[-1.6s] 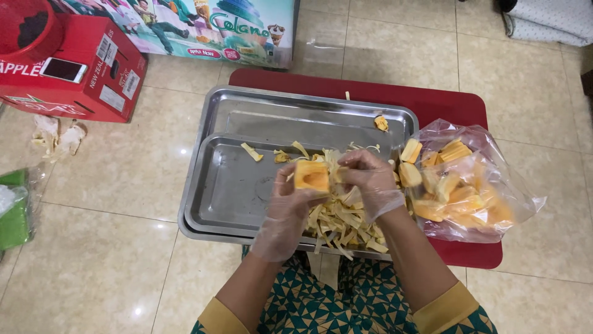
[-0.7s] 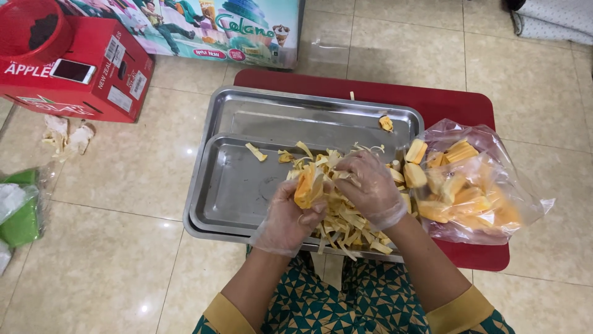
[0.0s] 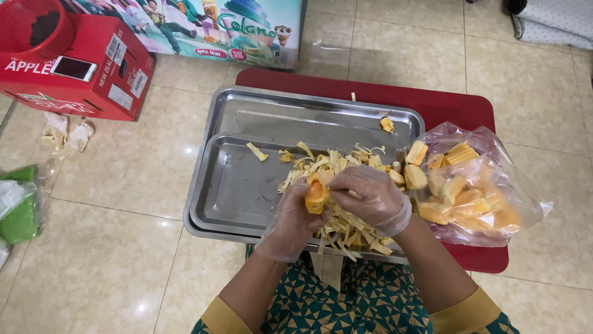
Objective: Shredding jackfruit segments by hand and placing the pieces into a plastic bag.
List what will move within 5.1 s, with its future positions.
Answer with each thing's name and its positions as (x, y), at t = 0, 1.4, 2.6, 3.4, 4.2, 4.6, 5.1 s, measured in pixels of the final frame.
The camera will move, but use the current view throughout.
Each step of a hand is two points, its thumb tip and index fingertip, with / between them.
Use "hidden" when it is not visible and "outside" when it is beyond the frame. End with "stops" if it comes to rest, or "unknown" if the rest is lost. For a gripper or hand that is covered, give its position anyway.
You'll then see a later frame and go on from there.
yellow jackfruit pod: (317, 194) (311, 195) (316, 196) (310, 199) (307, 181) (313, 183) (315, 181)
left hand: (312, 188)/(320, 183) (300, 208)/(317, 177) (319, 217)/(322, 181) (298, 204)/(317, 172) (286, 177)/(307, 164) (300, 182)/(306, 164) (328, 205)/(306, 166)
right hand: (328, 191)/(326, 186) (345, 186)/(341, 182) (338, 191)/(328, 187) (344, 185)/(349, 176) (357, 183)/(349, 182) (339, 187)/(339, 181) (333, 194)/(333, 167)

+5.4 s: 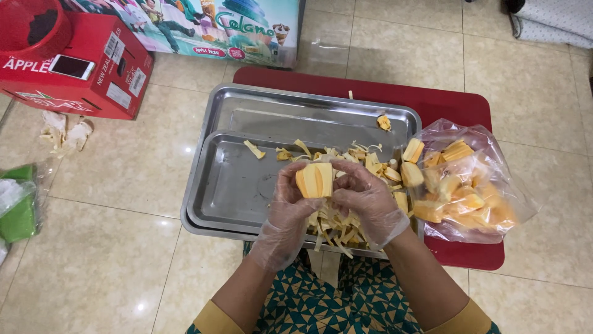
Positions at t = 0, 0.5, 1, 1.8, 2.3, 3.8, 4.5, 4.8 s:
yellow jackfruit pod: (315, 180) (318, 183) (317, 187) (321, 173) (325, 174) (328, 183) (323, 185) (325, 190)
left hand: (330, 206)/(304, 165) (336, 212)/(306, 169) (323, 206)/(309, 172) (297, 179)/(300, 186) (345, 191)/(319, 161) (315, 184)/(327, 161) (325, 186)/(321, 156) (322, 186)/(321, 157)
right hand: (331, 196)/(332, 163) (333, 198)/(334, 162) (347, 191)/(345, 160) (344, 186)/(341, 176) (353, 188)/(357, 187) (327, 199)/(331, 170) (339, 198)/(341, 193) (340, 201)/(342, 196)

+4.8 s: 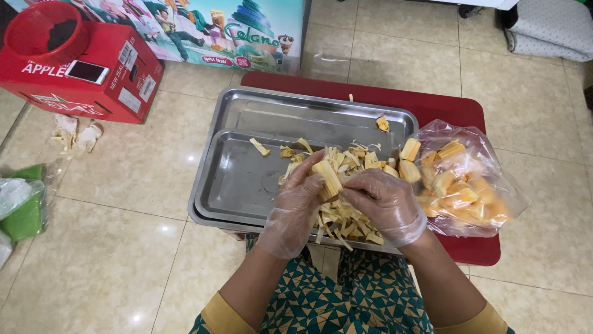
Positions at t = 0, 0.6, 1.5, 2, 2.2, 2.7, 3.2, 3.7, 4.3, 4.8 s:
yellow jackfruit pod: (327, 179) (329, 185) (329, 193) (326, 193) (325, 200) (317, 184) (316, 183) (318, 194) (317, 188) (319, 187)
left hand: (325, 175)/(323, 150) (327, 179)/(331, 158) (323, 178)/(334, 160) (336, 196)/(334, 168) (324, 199)/(329, 167) (307, 172)/(320, 161) (308, 176)/(313, 163) (315, 185)/(322, 175) (302, 176)/(322, 162) (298, 164)/(314, 162)
right hand: (342, 190)/(343, 186) (346, 194)/(345, 195) (349, 196)/(345, 195) (354, 187)/(354, 188) (359, 172)/(365, 176) (334, 189)/(334, 188) (329, 196)/(329, 191) (351, 175)/(352, 175) (350, 182)/(357, 180) (335, 197)/(334, 186)

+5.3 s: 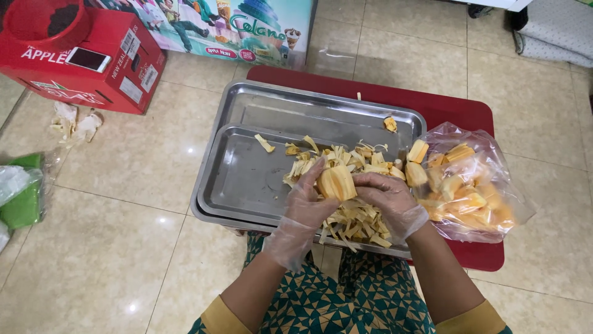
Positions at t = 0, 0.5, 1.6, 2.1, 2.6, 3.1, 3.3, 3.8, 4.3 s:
yellow jackfruit pod: (336, 184) (336, 185) (330, 184) (339, 196) (371, 163) (457, 144) (534, 123) (523, 148) (552, 165)
left hand: (339, 203)/(322, 158) (342, 203)/(328, 170) (310, 165)/(334, 176) (322, 172)/(345, 178) (367, 201)/(353, 188) (329, 190)/(325, 172) (314, 184)/(306, 174) (429, 176)/(440, 138) (473, 221)/(474, 217)
right hand: (354, 191)/(348, 181) (362, 179)/(358, 169) (347, 209)/(347, 158) (338, 217)/(339, 183) (367, 179)/(362, 160) (436, 160)/(449, 136) (511, 139)/(528, 126) (515, 159)/(526, 152) (538, 179)/(557, 161)

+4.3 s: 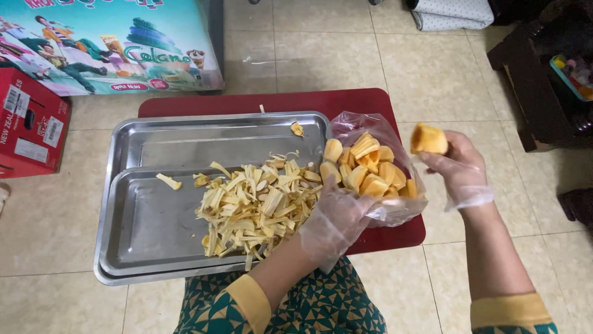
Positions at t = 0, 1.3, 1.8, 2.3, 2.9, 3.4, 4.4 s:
yellow jackfruit pod with pale fibres: (272, 201) (272, 201) (272, 201) (271, 201) (226, 207) (226, 208) (206, 210)
clear plastic bag of jackfruit pieces: (375, 171) (373, 170) (348, 182) (352, 180) stops
left hand: (371, 212)/(376, 205) (342, 210)/(319, 161) (318, 249)/(325, 210) (274, 253)/(269, 229) (240, 214)/(227, 198) (243, 214)/(227, 199) (199, 217)/(205, 200)
right hand: (421, 156)/(433, 135) (348, 185)/(343, 163) (342, 156)/(345, 144) (282, 193)/(265, 195) (256, 208)/(254, 180) (239, 209)/(233, 196) (275, 185)/(278, 184)

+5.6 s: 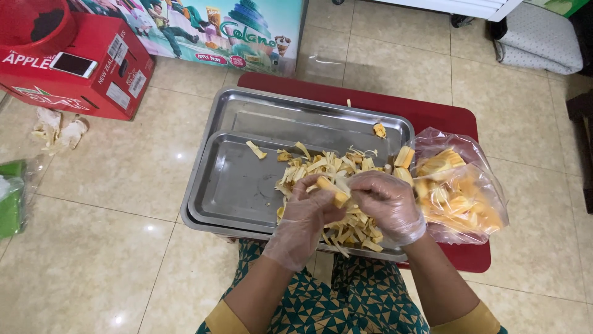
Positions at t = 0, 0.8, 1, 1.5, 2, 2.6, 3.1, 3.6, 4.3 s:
left hand: (334, 192)/(324, 177) (332, 203)/(319, 177) (339, 211)/(325, 174) (329, 199)/(316, 168) (327, 197)/(314, 160) (333, 207)/(324, 162) (329, 200)/(321, 173) (335, 203)/(326, 173) (340, 210)/(329, 179)
right hand: (351, 194)/(350, 188) (353, 192)/(345, 186) (348, 199)/(346, 193) (353, 191)/(361, 186) (345, 192)/(351, 188) (352, 193)/(357, 200) (351, 197)/(348, 185) (354, 200)/(350, 183) (357, 191)/(353, 186)

